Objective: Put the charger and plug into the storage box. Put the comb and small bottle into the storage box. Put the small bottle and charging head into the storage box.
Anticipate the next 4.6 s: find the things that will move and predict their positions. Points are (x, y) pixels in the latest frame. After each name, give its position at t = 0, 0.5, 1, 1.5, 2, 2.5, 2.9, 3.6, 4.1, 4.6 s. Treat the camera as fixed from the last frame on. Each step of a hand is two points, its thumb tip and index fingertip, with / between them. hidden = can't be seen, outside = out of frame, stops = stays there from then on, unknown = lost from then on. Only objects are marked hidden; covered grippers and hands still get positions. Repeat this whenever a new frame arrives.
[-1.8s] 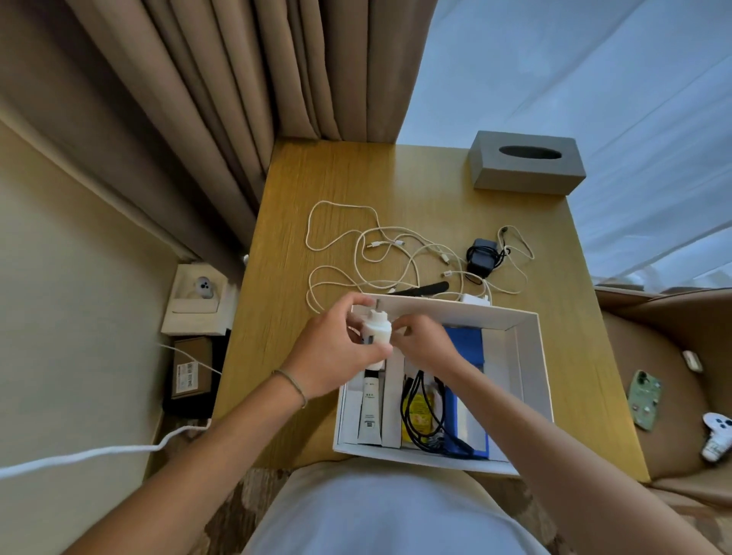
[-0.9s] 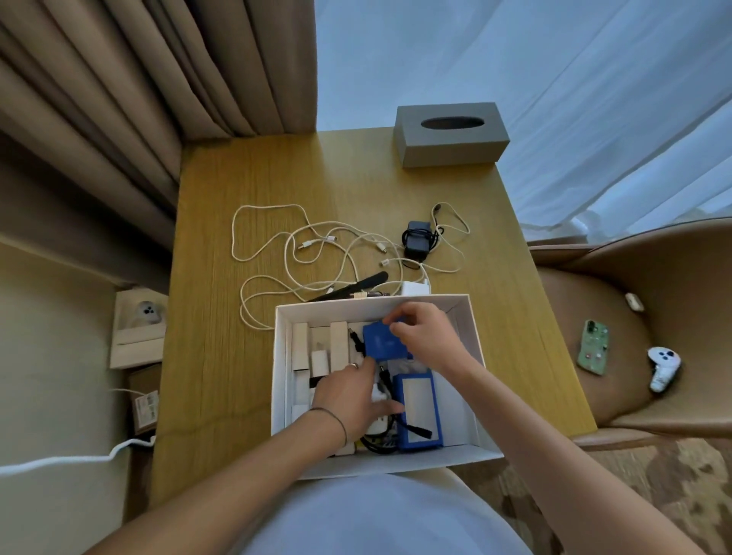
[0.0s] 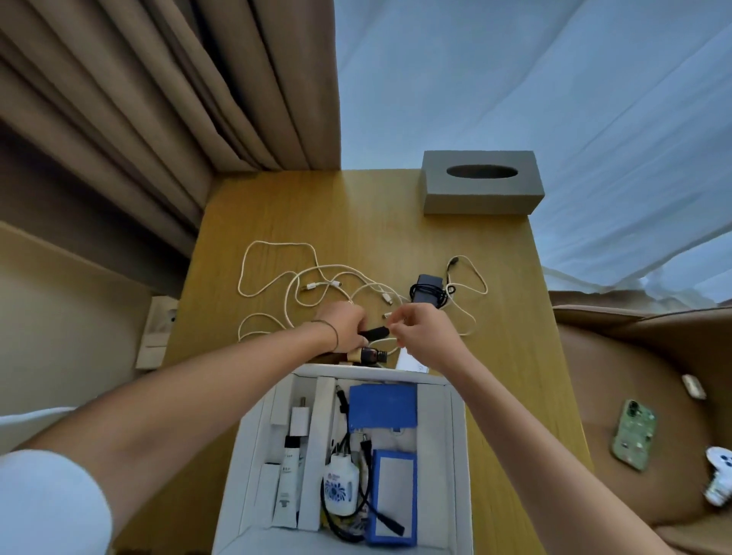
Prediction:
black comb: (357, 340) (343, 310) (273, 297) (254, 371) (271, 421) (309, 452) (311, 465) stops
small brown bottle with tan cap: (366, 357) (366, 357) (361, 354) (345, 335) (371, 428) (389, 439) stops
left hand: (368, 340)/(361, 333) (356, 292)/(351, 294) (257, 265)/(266, 265) (259, 326)/(271, 340) (285, 376)/(296, 387) (310, 423)/(311, 409) (307, 442)/(320, 404) (342, 385)/(356, 386) (323, 327)/(331, 330) (335, 321)/(341, 323)
right hand: (395, 322)/(385, 323) (379, 337)/(365, 337) (366, 346)/(367, 348) (337, 334)/(325, 314) (368, 430)/(351, 409) (387, 441)/(383, 431) (383, 432)/(373, 421) (385, 323)/(376, 327) (374, 353)/(376, 357) (357, 356)/(376, 362)

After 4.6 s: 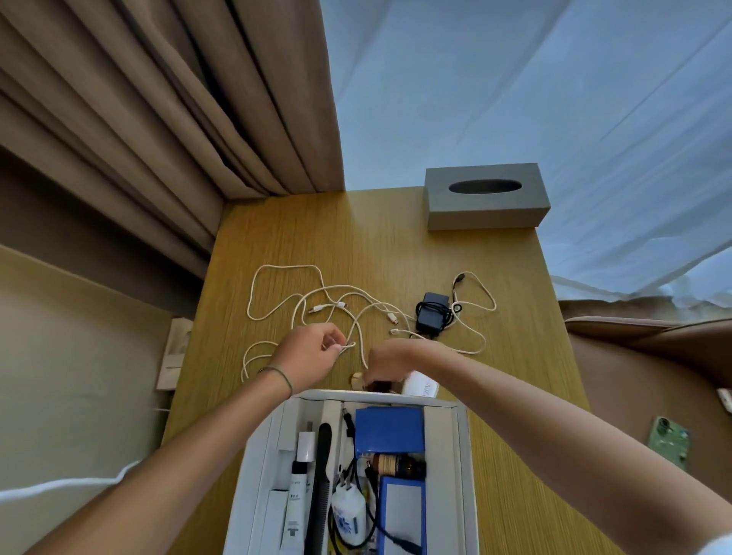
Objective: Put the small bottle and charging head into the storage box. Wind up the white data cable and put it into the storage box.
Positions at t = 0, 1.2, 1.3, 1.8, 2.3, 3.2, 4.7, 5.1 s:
small brown bottle with tan cap: (371, 382) (473, 345) (467, 345) (411, 391) (347, 442) (327, 447) stops
white charging head: (420, 386) (416, 380) (410, 376) (362, 359) (322, 354) (326, 402) (344, 479) (344, 479)
long white data cable: (300, 294) (300, 294) (300, 294) (300, 294) (300, 294) (300, 294) (315, 265) (343, 298)
left hand: (339, 344)/(345, 346) (441, 383)/(420, 356) (431, 378)/(412, 354) (383, 340)/(383, 334) (330, 342)/(334, 328) (319, 366)/(336, 375) (176, 228)/(193, 260) (245, 312)/(281, 309)
right hand: (362, 379)/(382, 384) (464, 338)/(466, 348) (459, 341)/(461, 349) (412, 384)/(401, 386) (339, 445)/(353, 451) (326, 399)/(341, 382) (263, 350)/(264, 393) (301, 346)/(295, 380)

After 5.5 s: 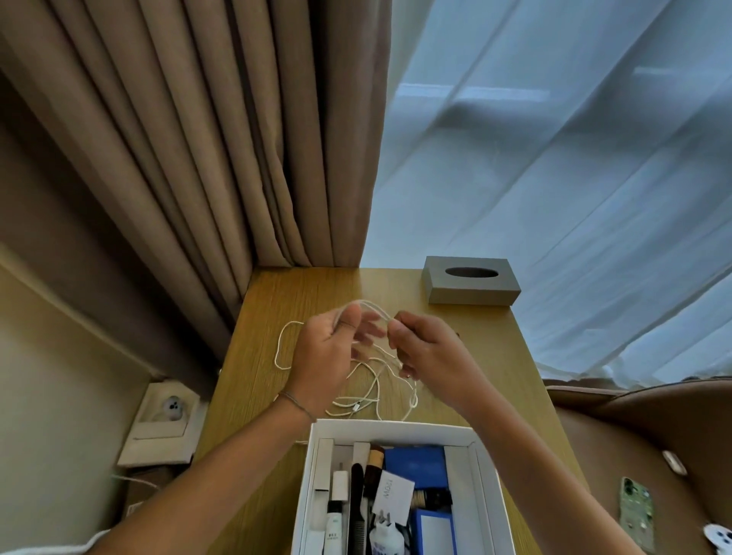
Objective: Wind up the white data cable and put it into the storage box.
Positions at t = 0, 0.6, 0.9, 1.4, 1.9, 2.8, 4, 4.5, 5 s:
long white data cable: (371, 306) (359, 392) (376, 381) (347, 346) (373, 371) (337, 350) (344, 335) (392, 383) (353, 346)
left hand: (355, 302)/(378, 319) (361, 314)/(357, 352) (406, 388)/(385, 406) (335, 305)/(368, 329) (377, 343)/(369, 387) (322, 311)/(355, 329) (337, 301)/(366, 329) (428, 383)/(406, 414) (334, 302)/(372, 322)
right hand: (387, 327)/(387, 349) (375, 390)/(382, 416) (381, 369)/(392, 388) (355, 395)/(348, 422) (392, 369)/(395, 391) (355, 424)/(347, 451) (362, 424)/(366, 460) (413, 329)/(414, 350) (363, 403)/(359, 437)

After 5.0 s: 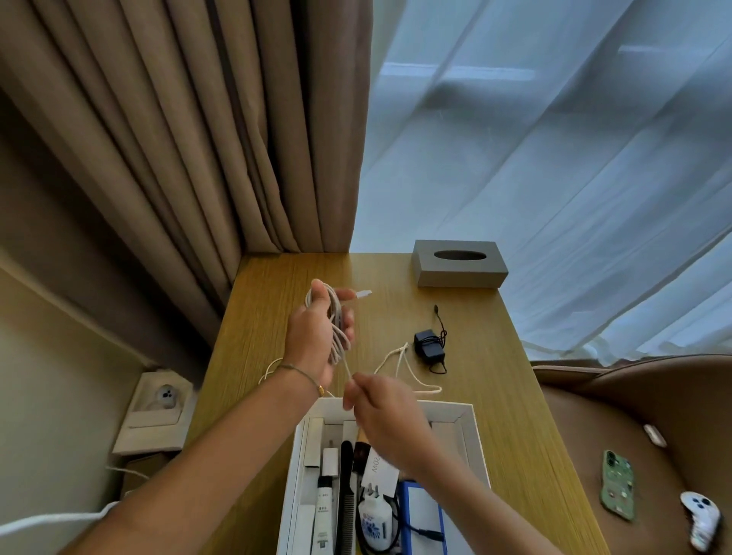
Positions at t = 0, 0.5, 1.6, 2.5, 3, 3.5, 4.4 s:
long white data cable: (337, 324) (375, 356) (362, 335) (360, 462) outside (325, 553) (325, 553)
white USB cable: (404, 368) (404, 368) (404, 368) (404, 368) (404, 368) (334, 462) (383, 347)
left hand: (317, 280)/(355, 299) (382, 329)/(363, 379) (360, 308)/(362, 354) (380, 461)/(383, 462) (367, 521)/(367, 497) (373, 469)/(353, 468) (380, 343)/(375, 362)
right hand: (347, 378)/(344, 410) (389, 341)/(389, 354) (372, 328)/(373, 343) (414, 399)/(406, 393) (412, 443)/(400, 440) (418, 430)/(402, 432) (388, 340)/(375, 329)

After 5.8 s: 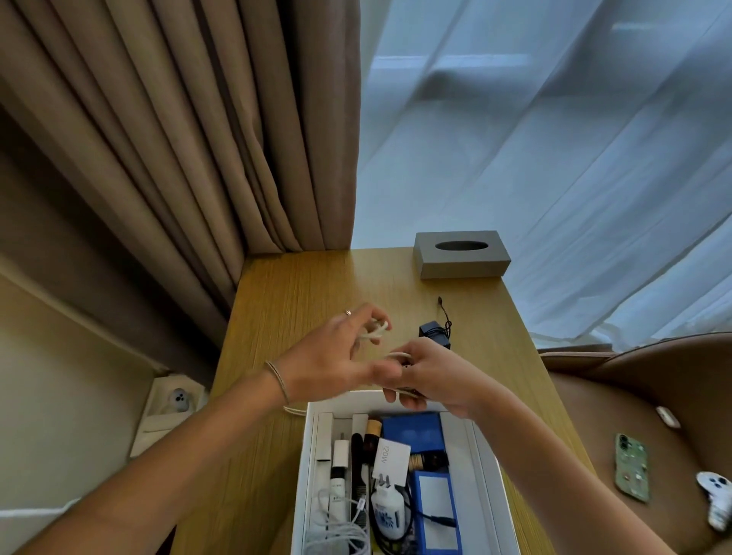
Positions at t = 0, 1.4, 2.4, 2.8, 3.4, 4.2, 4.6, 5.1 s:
white USB cable: (388, 354) (386, 439) (393, 532) (371, 510) stops
short thin white cable: (293, 410) (293, 410) (293, 410) (293, 410) (293, 410) (324, 361) (325, 326) (318, 301)
left hand: (402, 369)/(391, 329) (393, 473)/(399, 440) (405, 499)/(413, 463) (370, 425)/(378, 425) (299, 365)/(324, 357) (329, 379)/(329, 378) (326, 334)/(329, 340) (315, 291)/(327, 287)
right hand: (375, 377)/(375, 383) (396, 437)/(396, 441) (419, 459)/(408, 455) (408, 427)/(396, 428) (373, 348)/(361, 349) (370, 347)/(360, 347) (358, 338)/(352, 339) (335, 319)/(332, 328)

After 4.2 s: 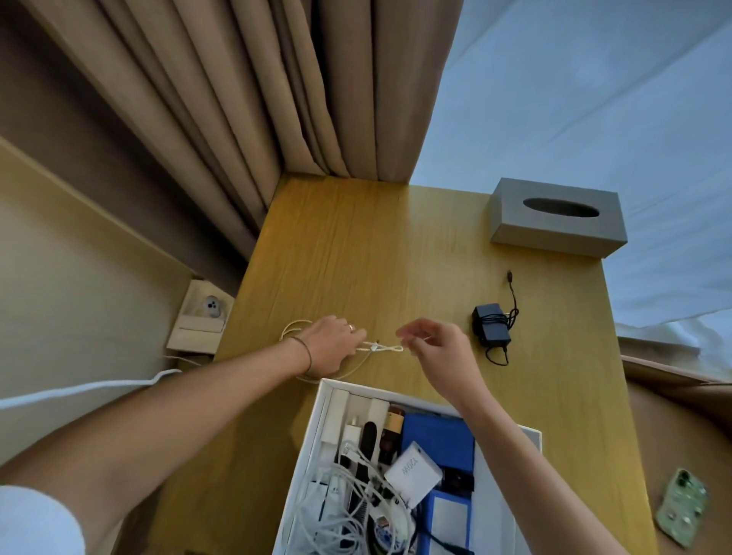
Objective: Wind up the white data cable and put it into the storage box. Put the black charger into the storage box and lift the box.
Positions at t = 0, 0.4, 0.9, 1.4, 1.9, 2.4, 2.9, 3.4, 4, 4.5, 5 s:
short thin white cable: (347, 349) (353, 317) (346, 295) (319, 294) (406, 406) (417, 446) (421, 456) (401, 452) stops
black charger with wrapped cord: (492, 325) (492, 325) (492, 325) (492, 325) (492, 325) (492, 325) (492, 325) (492, 325) (497, 321) (514, 331) (484, 385)
left hand: (353, 349)/(353, 348) (357, 304)/(359, 314) (348, 262)/(365, 257) (295, 220)/(308, 227) (429, 383)/(435, 411) (407, 470)/(399, 501) (426, 489)/(392, 476) (480, 343)/(479, 341) (520, 333)/(485, 296) (527, 353)/(524, 318) (508, 419)/(505, 357)
right hand: (409, 335)/(396, 333) (395, 321)/(387, 318) (369, 305)/(363, 316) (373, 384)/(372, 397) (440, 425)/(433, 434) (459, 471)/(453, 465) (491, 454)/(478, 447) (559, 366)/(547, 363) (560, 339)/(558, 329) (568, 324)/(563, 293) (518, 358)/(488, 364)

